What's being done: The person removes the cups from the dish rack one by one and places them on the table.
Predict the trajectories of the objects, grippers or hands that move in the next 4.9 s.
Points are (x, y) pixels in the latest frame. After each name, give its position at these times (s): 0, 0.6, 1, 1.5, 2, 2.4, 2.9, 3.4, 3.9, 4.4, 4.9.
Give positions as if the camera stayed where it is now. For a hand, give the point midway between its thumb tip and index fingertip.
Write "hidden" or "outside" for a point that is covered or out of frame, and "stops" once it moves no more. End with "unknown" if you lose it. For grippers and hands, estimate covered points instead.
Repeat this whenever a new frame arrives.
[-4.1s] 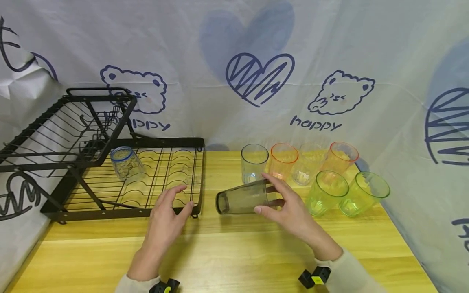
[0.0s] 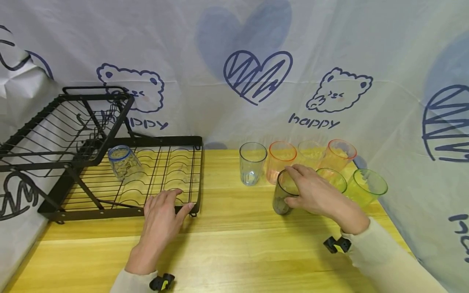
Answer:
clear cup with blue base: (125, 164) (125, 164) (127, 162) (129, 161) (131, 162) (136, 162) (146, 160) (166, 165) (188, 178) (211, 193) (219, 201)
left hand: (188, 194) (169, 170) (145, 147) (136, 147) (134, 153) (139, 155) (151, 155) (165, 160) (185, 174) (205, 189) (214, 197)

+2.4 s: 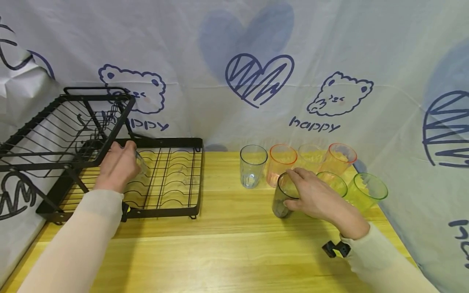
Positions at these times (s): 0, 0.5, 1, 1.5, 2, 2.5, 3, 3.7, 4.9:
clear cup with blue base: (136, 164) (146, 162) (167, 167) (189, 180) (211, 195) (219, 203) (222, 205) (237, 196) (250, 204)
left hand: (139, 156) (151, 156) (165, 161) (186, 176) (205, 192) (214, 200) (217, 202) (193, 188) (192, 193)
right hand: (282, 184) (278, 178) (268, 176) (256, 180) (236, 190) (229, 197) (229, 197) (234, 189) (243, 196)

